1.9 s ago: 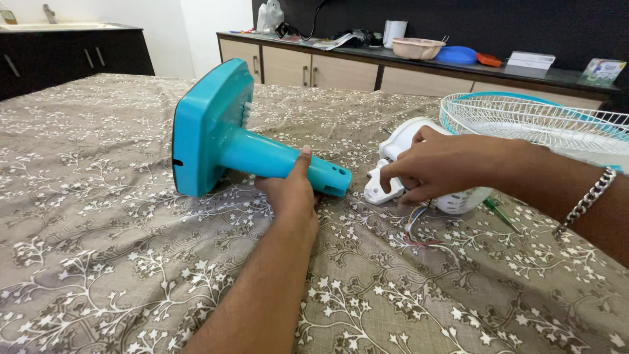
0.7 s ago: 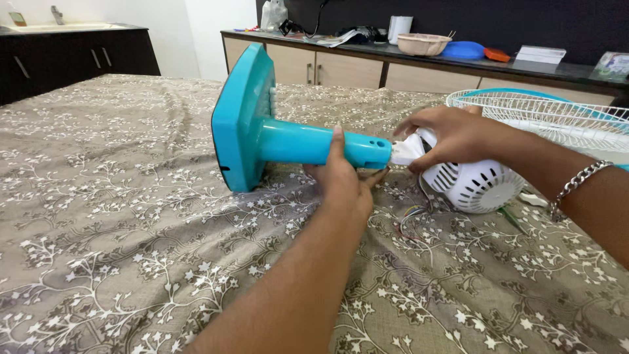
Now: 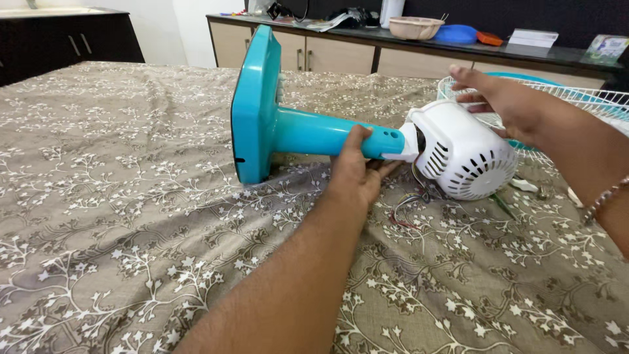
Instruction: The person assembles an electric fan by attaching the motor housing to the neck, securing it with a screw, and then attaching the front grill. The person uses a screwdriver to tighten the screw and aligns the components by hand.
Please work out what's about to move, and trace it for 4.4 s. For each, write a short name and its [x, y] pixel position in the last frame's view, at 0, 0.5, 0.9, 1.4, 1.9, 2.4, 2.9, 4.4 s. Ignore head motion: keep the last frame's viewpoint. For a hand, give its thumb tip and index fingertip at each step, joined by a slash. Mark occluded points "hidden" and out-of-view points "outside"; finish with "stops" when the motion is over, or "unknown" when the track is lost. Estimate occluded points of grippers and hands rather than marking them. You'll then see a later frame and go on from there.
turquoise fan base with neck: [278, 129] [274, 119] [256, 129] [257, 126] stops
white fan motor housing: [460, 151] [453, 161] [439, 161] [433, 164] [427, 161] [431, 160] [436, 185] [436, 185]
left hand: [370, 128]/[371, 132] [347, 117]/[361, 132] [346, 128]/[349, 131] [341, 144]/[347, 144] [346, 136]/[353, 142] [350, 139]/[351, 145] [342, 141]/[350, 145] [345, 144]/[351, 146]
right hand: [457, 75]/[453, 94] [439, 132]/[464, 99] [430, 138]/[428, 117] [443, 126]/[426, 124] [412, 193]/[420, 154] [428, 212]/[426, 175] [502, 110]/[485, 129] [433, 111]/[431, 101]

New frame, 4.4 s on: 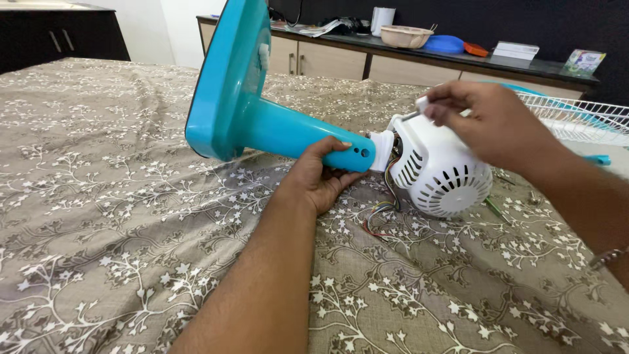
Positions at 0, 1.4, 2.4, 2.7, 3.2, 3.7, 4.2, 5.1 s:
white wing-head screw: [421, 105] [362, 149] [352, 142] [356, 142] [361, 145] stops
left hand: [343, 144]/[348, 147] [343, 143]/[350, 148] [327, 122]/[346, 141] [335, 124]/[346, 142] [342, 129]/[349, 142] [336, 123]/[346, 141] [342, 128]/[349, 141] [343, 134]/[350, 140]
right hand: [432, 112]/[429, 103] [367, 168]/[357, 136] [368, 172]/[351, 149] [368, 171]/[351, 143] [368, 172]/[387, 159] [365, 163]/[349, 143] [365, 163]/[359, 141] [365, 171]/[369, 161]

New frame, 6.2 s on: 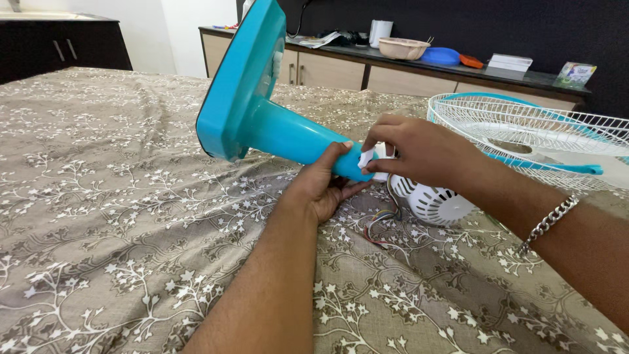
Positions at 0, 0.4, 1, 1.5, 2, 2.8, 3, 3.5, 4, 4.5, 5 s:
right hand: [368, 172]/[371, 151] [359, 166]/[352, 149] [371, 166]/[373, 151] [367, 176]/[380, 169] [381, 169]/[356, 163] [365, 167]/[358, 164] [375, 174]/[358, 155] [360, 172]/[368, 154] [427, 130]/[430, 128] [527, 177]/[536, 184] [504, 219]/[515, 222]

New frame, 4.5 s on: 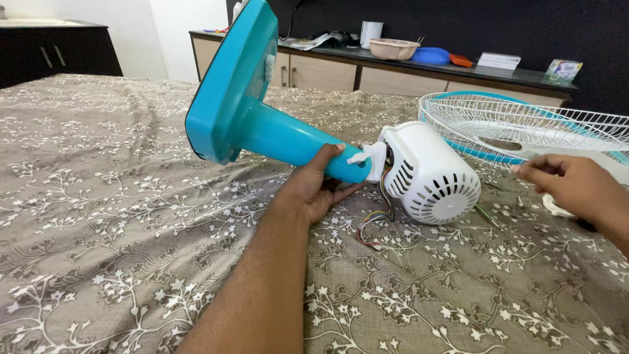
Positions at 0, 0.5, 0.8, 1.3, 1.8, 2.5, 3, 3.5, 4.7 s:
metal bolt with nut: hidden hidden [520, 202] [520, 202] [516, 198] [467, 150] [424, 131] [403, 140] [398, 150]
left hand: [341, 147]/[339, 153] [342, 148]/[345, 155] [343, 150]/[344, 154] [343, 150]/[345, 156] [340, 151]/[344, 159] [341, 158]/[335, 179] [425, 149]/[417, 145] [395, 142]/[391, 136] [394, 157]/[389, 148]
right hand: [516, 173]/[526, 180] [495, 216]/[506, 219] [511, 260]/[502, 219] [527, 209]/[522, 192] [512, 198]/[518, 199] [482, 158]/[471, 153] [438, 134]/[429, 123] [406, 146]/[405, 140] [410, 148]/[408, 144]

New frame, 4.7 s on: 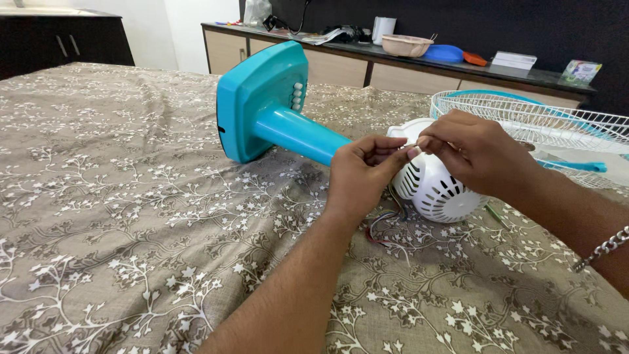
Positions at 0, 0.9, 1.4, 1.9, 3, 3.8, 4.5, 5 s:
right hand: [427, 145]/[424, 141] [421, 152]/[416, 146] [416, 157]/[415, 147] [423, 150]/[422, 148] [425, 142]/[422, 153] [419, 144]/[419, 144] [419, 151]/[420, 140] [419, 154]/[423, 132]

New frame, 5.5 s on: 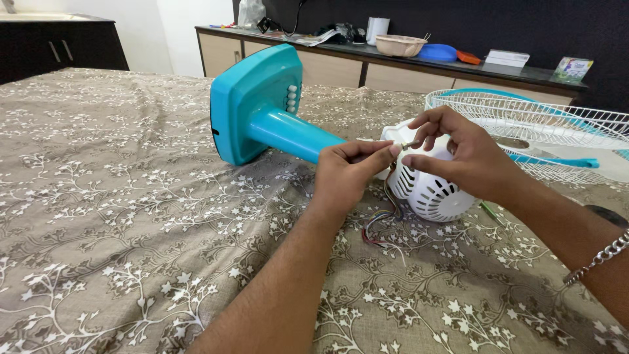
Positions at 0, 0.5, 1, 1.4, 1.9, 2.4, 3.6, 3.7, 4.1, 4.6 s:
left hand: [391, 151]/[391, 147] [391, 153]/[392, 147] [393, 154]/[393, 148] [392, 153]/[393, 148] [392, 139]/[398, 150] [397, 140]/[391, 155] [408, 160]/[391, 160] [409, 150]/[396, 160] [411, 148]/[398, 163] [405, 150]/[394, 168]
right hand: [410, 166]/[413, 132] [412, 160]/[414, 131] [414, 155]/[414, 131] [413, 159]/[416, 128] [414, 153]/[404, 143] [416, 157]/[407, 147] stops

